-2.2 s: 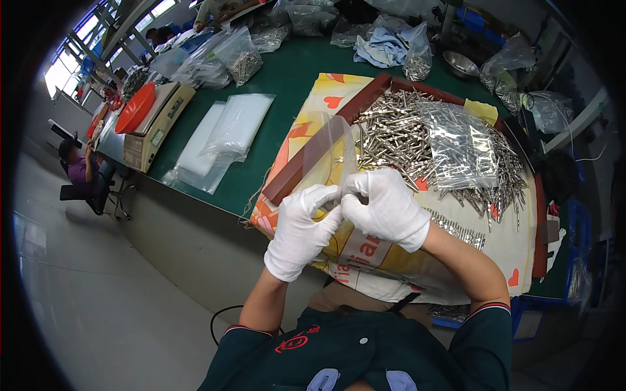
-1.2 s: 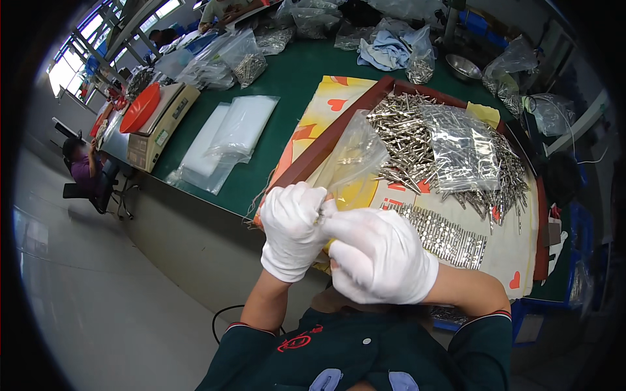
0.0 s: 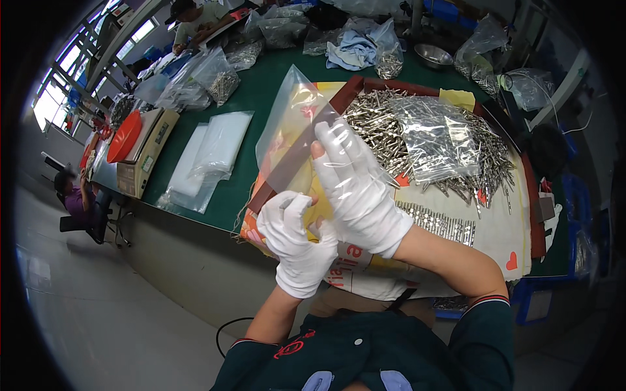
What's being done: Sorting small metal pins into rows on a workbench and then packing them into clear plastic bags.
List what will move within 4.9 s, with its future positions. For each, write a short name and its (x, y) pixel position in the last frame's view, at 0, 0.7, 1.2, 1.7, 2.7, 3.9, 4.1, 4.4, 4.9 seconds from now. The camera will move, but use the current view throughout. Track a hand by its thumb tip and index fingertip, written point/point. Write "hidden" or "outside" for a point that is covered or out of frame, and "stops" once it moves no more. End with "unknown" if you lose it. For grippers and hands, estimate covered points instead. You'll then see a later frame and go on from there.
clear plastic zip bag: (313, 147) (320, 142) (310, 168) (322, 160) (337, 158) (335, 138) (332, 148) (323, 132) (379, 152)
clear plastic zip bag: (437, 140) (437, 140) (437, 140) (436, 142) (417, 87) (381, 104) (376, 93) (387, 103) (400, 112)
left hand: (314, 220)/(311, 201) (302, 188)/(280, 176) (276, 189)/(280, 180) (271, 180)/(278, 166) (314, 164)/(326, 144) (367, 102)/(350, 76) (357, 102)/(350, 92) (341, 99)/(339, 98) (418, 194)/(428, 165)
right hand: (321, 198)/(313, 141) (317, 190)/(327, 132) (353, 245)/(341, 225) (446, 205)/(448, 183) (416, 112)/(416, 92) (405, 102)/(404, 96) (407, 104)/(404, 97) (405, 144)/(386, 119) (365, 87)/(377, 58)

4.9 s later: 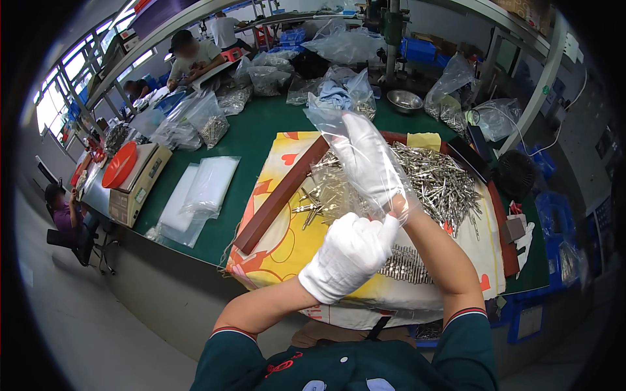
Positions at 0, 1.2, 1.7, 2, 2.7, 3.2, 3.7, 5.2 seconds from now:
clear plastic zip bag: (344, 195) (293, 181) (278, 188) (283, 176) (281, 169) (314, 187) (297, 196) (323, 218)
clear plastic zip bag: (362, 161) (335, 257) (351, 222) (352, 215) (341, 223) (339, 210) (318, 223) (330, 236)
left hand: (379, 229)/(385, 205) (277, 204)/(266, 174) (323, 248)/(324, 239) (315, 244)/(308, 252) (331, 259)/(298, 225) (363, 251)/(357, 224) (281, 214)/(296, 192) (307, 236)/(317, 214)
right hand: (335, 140)/(347, 113) (314, 294)/(289, 222) (302, 204)/(297, 159) (299, 193)/(304, 156) (299, 206)/(302, 169) (287, 203)/(304, 160) (295, 237)/(279, 212) (313, 249)/(293, 236)

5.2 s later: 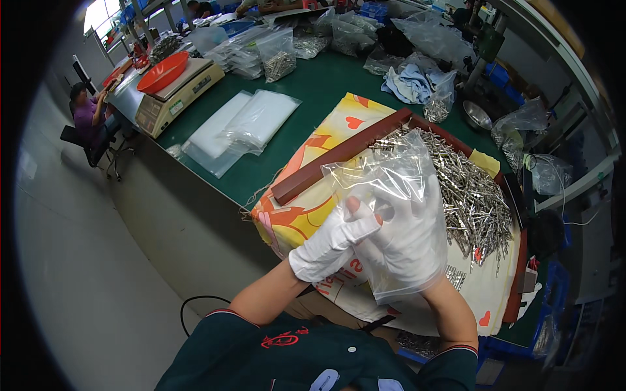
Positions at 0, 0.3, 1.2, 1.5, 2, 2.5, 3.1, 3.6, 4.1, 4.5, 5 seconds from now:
clear plastic zip bag: (389, 200) (399, 207) (404, 209) (389, 199) (389, 204) (394, 204) (382, 194) (384, 203) (391, 197) (351, 167) (322, 161)
clear plastic zip bag: (399, 225) (404, 231) (406, 229) (396, 214) (394, 213) (397, 212) (386, 206) (387, 209) (393, 202) (353, 172) (325, 166)
left hand: (373, 215)/(379, 193) (342, 180)/(372, 174) (350, 190)/(365, 192) (337, 187)/(345, 164) (399, 249)/(403, 214) (324, 174)/(334, 170) (360, 203)/(362, 178) (394, 255)/(383, 210) (330, 192)/(344, 176) (293, 155)/(319, 152) (262, 143)/(286, 142)
right hand: (363, 228)/(353, 207) (362, 232)/(365, 212) (365, 231)/(365, 191) (360, 227)/(373, 169) (354, 215)/(338, 169) (354, 217)/(355, 172) (350, 215)/(341, 182) (344, 211)/(335, 161) (343, 217)/(342, 180) (363, 222)/(366, 173) (371, 199)/(383, 157)

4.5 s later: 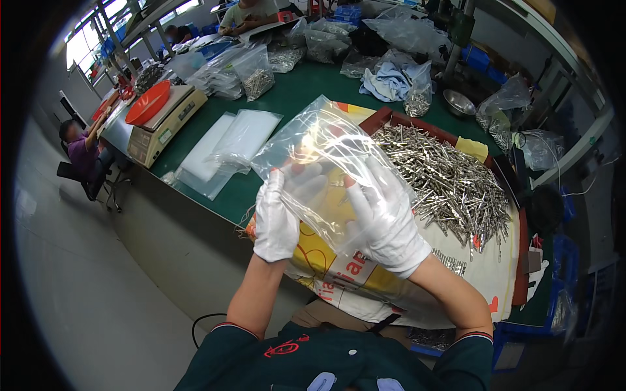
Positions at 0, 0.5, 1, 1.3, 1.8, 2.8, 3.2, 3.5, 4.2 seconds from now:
clear plastic zip bag: (331, 174) (303, 172) (305, 141) (297, 128) (296, 129) (312, 153) stops
clear plastic zip bag: (334, 178) (306, 176) (307, 145) (299, 131) (299, 131) (315, 156) stops
row of metal pins: (445, 261) (445, 261) (445, 261) (445, 261) (445, 261) (413, 256) (421, 262) stops
left hand: (274, 170)/(300, 164) (245, 162)/(268, 158) (300, 178)/(283, 141) (264, 142)/(265, 127) (280, 134)/(279, 128) (372, 279)/(385, 224) (385, 278)/(394, 228) (384, 275)/(392, 230) (380, 268)/(392, 231)
right hand: (350, 225)/(344, 178) (355, 202)/(360, 160) (345, 145)/(348, 145) (336, 123)/(338, 115) (325, 129)/(333, 127) (436, 293)/(464, 257) (446, 242)/(468, 248) (447, 235)/(468, 230) (452, 222)/(454, 223)

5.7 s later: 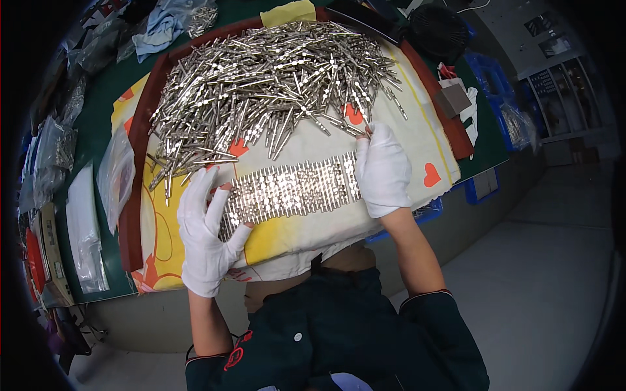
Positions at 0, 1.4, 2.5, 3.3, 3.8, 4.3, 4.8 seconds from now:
row of metal pins: (293, 191) (293, 191) (306, 189) (294, 188) (287, 191) (286, 193) (272, 193)
small bunch of metal pins: (366, 131) (376, 150) (376, 166) hidden hidden hidden hidden
left hand: (244, 222)/(223, 185) (377, 198)/(362, 146) (360, 205)/(346, 150) (285, 256)/(243, 194) (303, 224)/(274, 164) (307, 222)/(278, 159) (216, 245)/(198, 226)
right hand: (356, 137)/(369, 130) (386, 162)/(394, 159) (379, 198)/(377, 138) (344, 243)/(340, 174) (308, 227)/(298, 156) (307, 223)/(287, 158) (309, 258)/(282, 203)

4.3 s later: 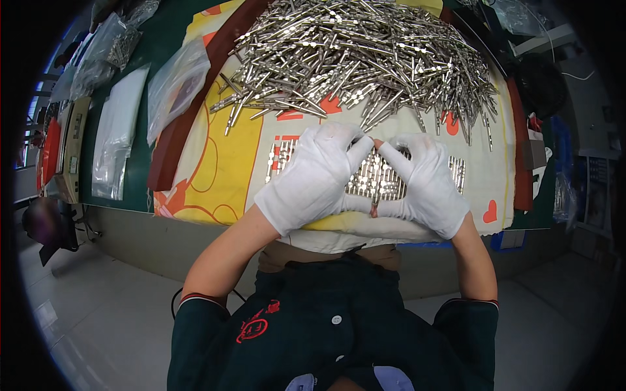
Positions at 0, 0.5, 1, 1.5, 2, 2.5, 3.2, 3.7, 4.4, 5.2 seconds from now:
row of metal pins: (370, 174) (355, 168) (333, 164) (317, 169) (317, 169) (317, 169) (317, 169) (317, 169) (325, 167) (322, 163)
metal pin: hidden hidden hidden hidden (249, 176) (264, 165) (255, 166) (255, 166) hidden hidden
small bunch of metal pins: hidden hidden hidden hidden hidden (287, 104) (260, 138) (254, 159) (264, 166) (263, 167)
left hand: (370, 209)/(368, 135) (264, 196)/(255, 170) (279, 206)/(266, 171) (268, 199)/(267, 183) (241, 191)/(227, 173) (262, 196)/(259, 182) (235, 188)/(221, 169) (258, 199)/(244, 170) (264, 197)/(260, 161) (259, 198)/(257, 161)
right hand: (369, 210)/(377, 138) (355, 245)/(356, 180) (343, 160)/(342, 142) (330, 118)/(342, 116) (275, 155)/(276, 150) (304, 121)/(317, 116) (281, 122)/(291, 118) (318, 144)/(320, 125) (307, 199)/(313, 142) (322, 226)/(312, 175)

